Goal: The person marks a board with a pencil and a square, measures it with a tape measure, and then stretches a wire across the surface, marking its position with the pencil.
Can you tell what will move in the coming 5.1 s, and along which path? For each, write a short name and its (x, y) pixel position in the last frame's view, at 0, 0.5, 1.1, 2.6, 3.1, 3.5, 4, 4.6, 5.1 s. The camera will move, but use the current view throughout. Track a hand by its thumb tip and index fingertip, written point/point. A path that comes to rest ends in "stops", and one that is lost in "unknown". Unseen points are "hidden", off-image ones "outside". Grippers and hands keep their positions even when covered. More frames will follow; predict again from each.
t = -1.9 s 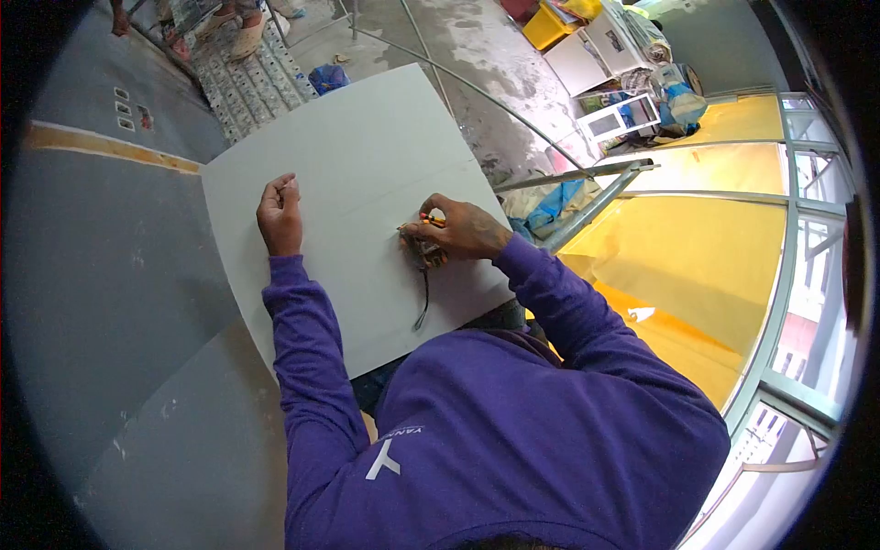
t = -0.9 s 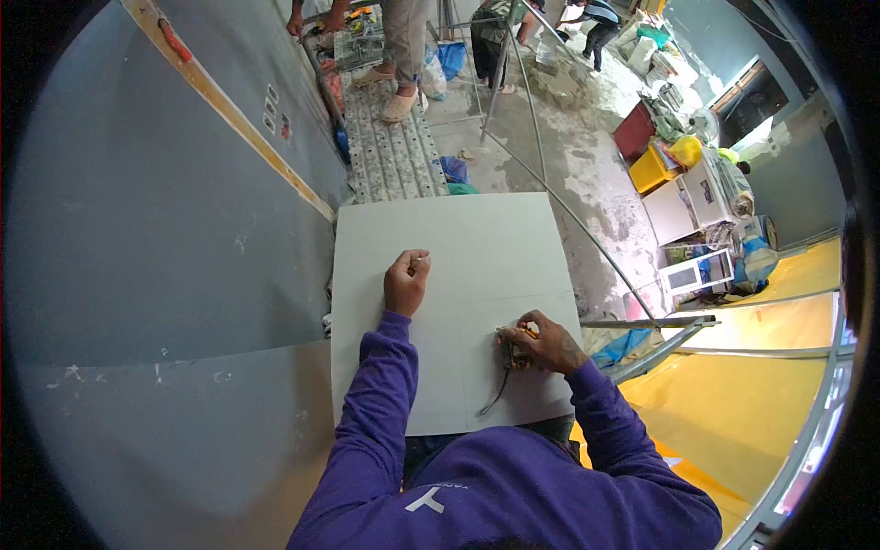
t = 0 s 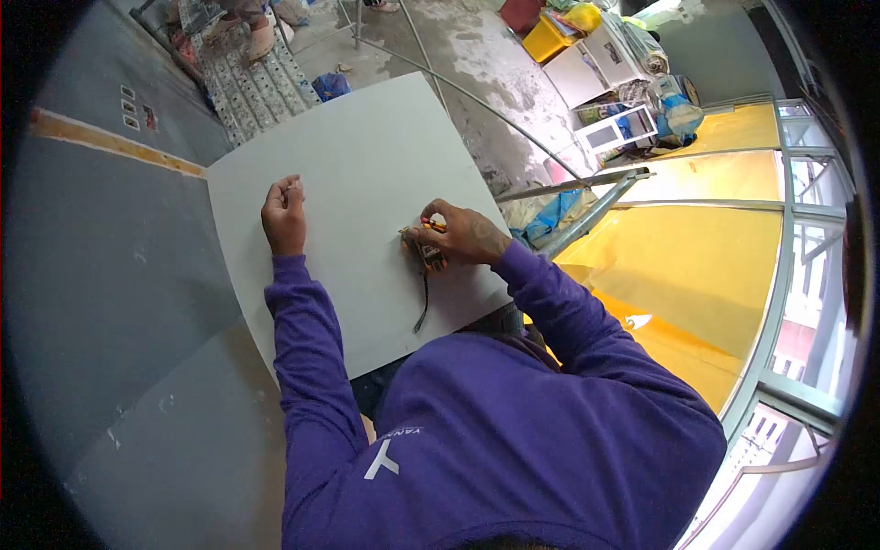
thin metal wire: hidden hidden hidden (212, 130) (256, 165) (280, 164) (295, 162) (328, 161) (335, 170)
left hand: (295, 182)/(296, 178) (296, 183)/(298, 180) (297, 180)/(297, 177) (243, 139)/(240, 117) (282, 174)/(282, 156) (308, 181)/(308, 165) (316, 182)/(322, 167) (329, 184)/(344, 178) (329, 197)/(345, 186)
right hand: (413, 236)/(430, 221) (422, 243)/(408, 231) (413, 235)/(428, 219) (412, 235)/(430, 221) (415, 236)/(429, 222) (412, 237)/(428, 219) (414, 275)/(429, 224) (430, 273)/(444, 217) (423, 253)/(434, 215)

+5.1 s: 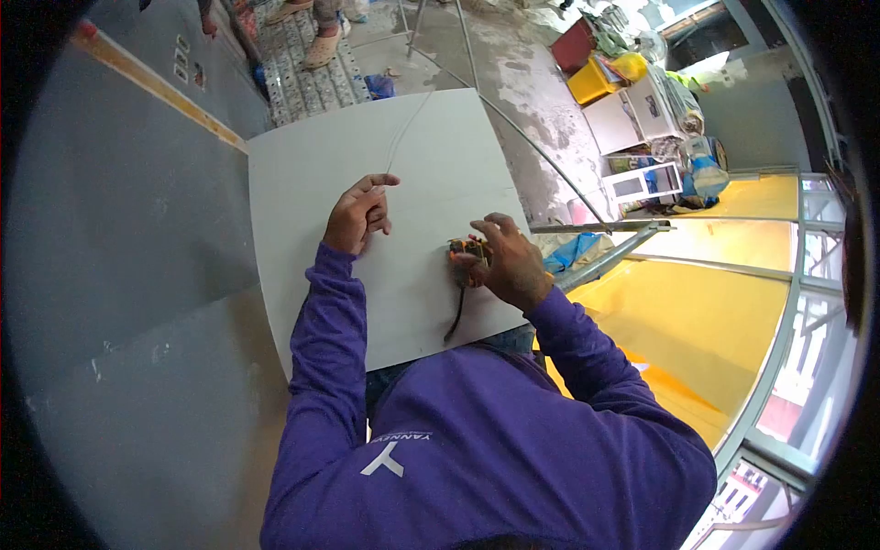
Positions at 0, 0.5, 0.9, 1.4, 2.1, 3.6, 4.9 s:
orange pencil: (478, 242) (553, 140) (602, 167) (635, 157) (494, 199) (536, 207) (535, 342)
thin metal wire: (390, 162) (451, 172) (488, 184) (494, 149) (426, 191) (429, 207) (451, 204)
left hand: (380, 186)/(396, 180) (408, 212)/(422, 212) (417, 217)/(429, 218) (386, 188)/(397, 180) (422, 200)/(429, 189) (432, 209)/(427, 207) (503, 211)/(488, 208)
right hand: (460, 258)/(477, 224) (538, 119)/(539, 108) (623, 122)/(599, 112) (659, 108)/(633, 95) (473, 201)/(476, 207) (531, 204)/(534, 198) (543, 355)/(538, 347)

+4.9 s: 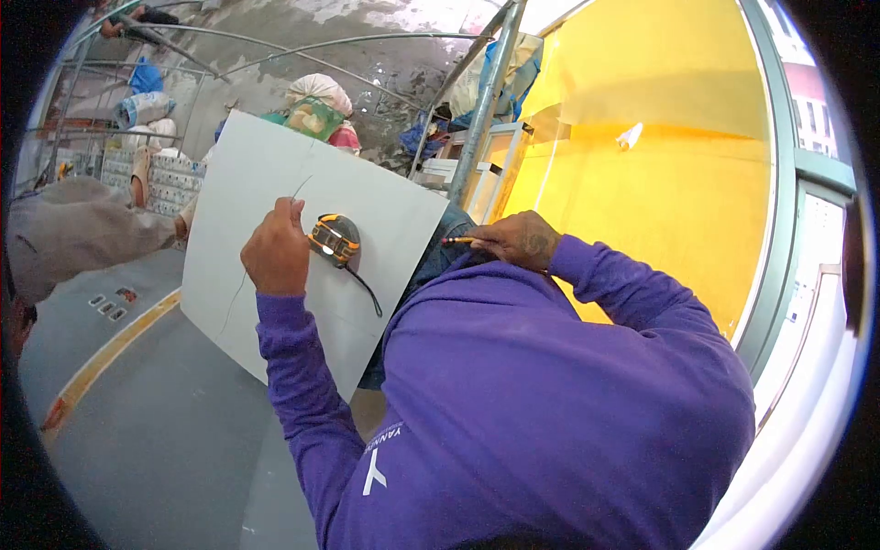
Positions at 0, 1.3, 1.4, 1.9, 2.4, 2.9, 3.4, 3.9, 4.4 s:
black and orange tape measure: (334, 241) (334, 241) (334, 241) (334, 241) (334, 241) (330, 247) (338, 258) (338, 258) hidden
thin metal wire: (259, 253) (349, 303) (343, 290) (339, 295) (295, 309) (259, 316) (255, 303) (258, 295) (263, 286)
left hand: (297, 203)/(290, 210) (451, 238)/(447, 235) (454, 238)/(449, 235) (452, 237)/(445, 235) (357, 229)/(354, 224) (265, 253)/(268, 253) (271, 258)/(265, 249) (266, 284)/(262, 281) (270, 283)/(265, 279)
right hand: (480, 245)/(473, 238) (464, 238)/(463, 228) (459, 236)/(459, 227) (460, 227)/(466, 224) (460, 131)/(458, 121) (332, 278)/(298, 232) (277, 248)/(263, 237) (289, 239)/(289, 234) (280, 254)/(265, 248)

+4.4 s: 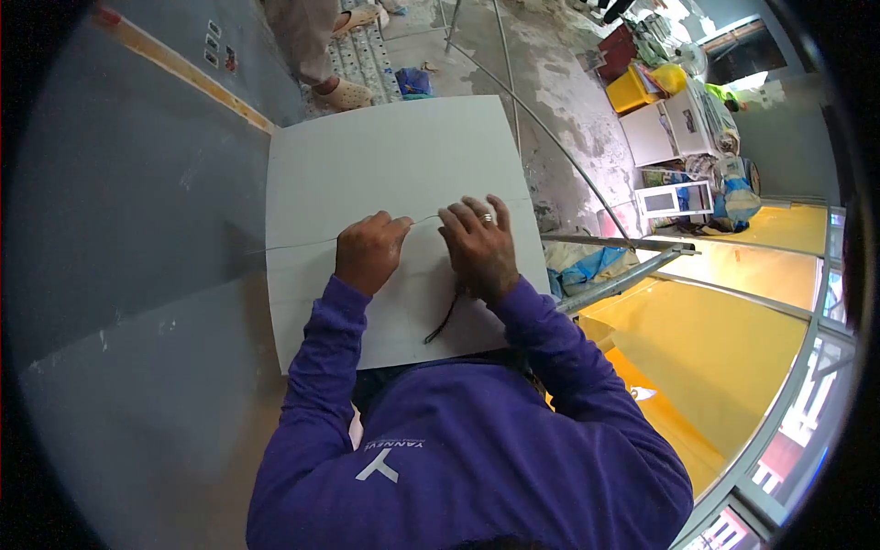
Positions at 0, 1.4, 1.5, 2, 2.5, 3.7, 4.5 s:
thin metal wire: (401, 225) (404, 224) (404, 224) (415, 234) (415, 238) (395, 244) hidden
left hand: (407, 230)/(407, 223) (410, 224)/(411, 216) (410, 225)/(410, 217) (410, 237)/(412, 235) (408, 244)/(424, 236) (407, 247)/(410, 242) (253, 192)/(267, 169)
right hand: (448, 229)/(446, 211) (441, 226)/(448, 223) (442, 228)/(449, 225) (438, 238)/(438, 235) (434, 246)/(443, 243) (437, 240)/(431, 239) (439, 245)/(437, 233)

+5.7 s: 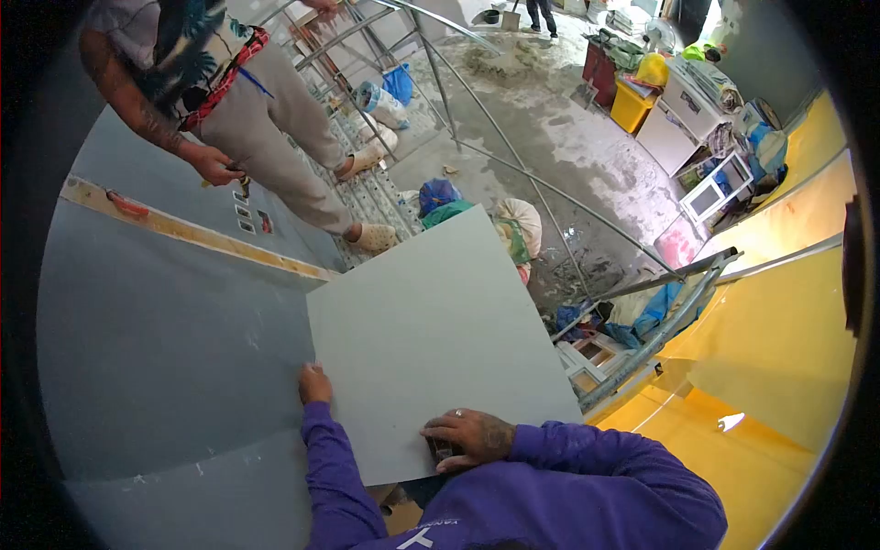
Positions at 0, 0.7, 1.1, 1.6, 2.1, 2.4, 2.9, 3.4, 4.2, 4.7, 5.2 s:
black and orange tape measure: (440, 446) (457, 453) stops
thin metal wire: hidden (321, 346) (345, 334) (381, 349) (386, 367) (383, 359) (389, 366) (395, 367) (395, 360) (402, 366) (412, 373)
left hand: (316, 361)/(313, 368) (319, 357)/(317, 362) (343, 345)/(337, 337) (387, 350)/(382, 344) (399, 355)/(394, 358) (394, 352)/(388, 355) (402, 356)/(394, 366) (413, 357)/(402, 367) (387, 366)/(384, 369) (386, 379)/(383, 379) (403, 377)/(400, 376)
right hand: (441, 472)/(423, 431) (437, 442)/(425, 407) (409, 302)/(419, 281) (430, 277)/(432, 277) (440, 284)/(442, 283) (442, 288)/(438, 287) (445, 292)/(448, 292) (460, 288)/(462, 289) (495, 268)/(495, 268) (502, 291)/(505, 288) (486, 342)/(489, 334)

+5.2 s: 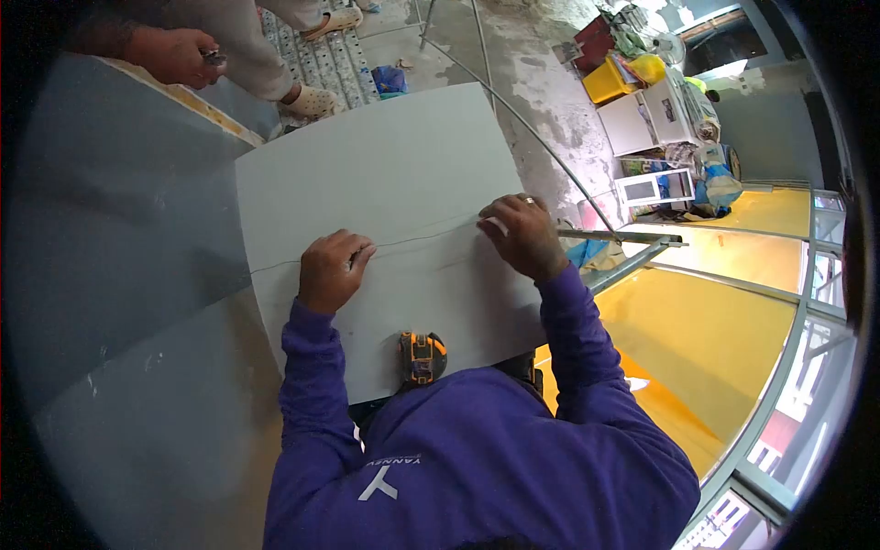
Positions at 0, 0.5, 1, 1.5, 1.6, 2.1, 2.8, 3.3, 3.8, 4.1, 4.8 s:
thin metal wire: (385, 245) (384, 244) (386, 241) (398, 244) (399, 245) (403, 247) (394, 249) (404, 250) (405, 251) (424, 253) (456, 272)
left hand: (372, 248)/(366, 247) (368, 247)/(360, 246) (369, 245)/(360, 246) (385, 250)/(382, 245) (397, 251)/(397, 244) (402, 252)/(403, 245) (395, 252)/(395, 249) (392, 254)/(391, 250) (372, 245)/(370, 239) (380, 240)/(380, 234) (401, 252)/(406, 243)
right hand: (483, 225)/(488, 217) (436, 243)/(438, 238) (440, 234)/(436, 231) (446, 240)/(441, 231) (434, 244)/(431, 238) (425, 250)/(422, 244) (425, 250)/(426, 245) (433, 256)/(430, 248) (537, 291)/(538, 287) (547, 305)/(548, 301) (564, 335)/(563, 332)

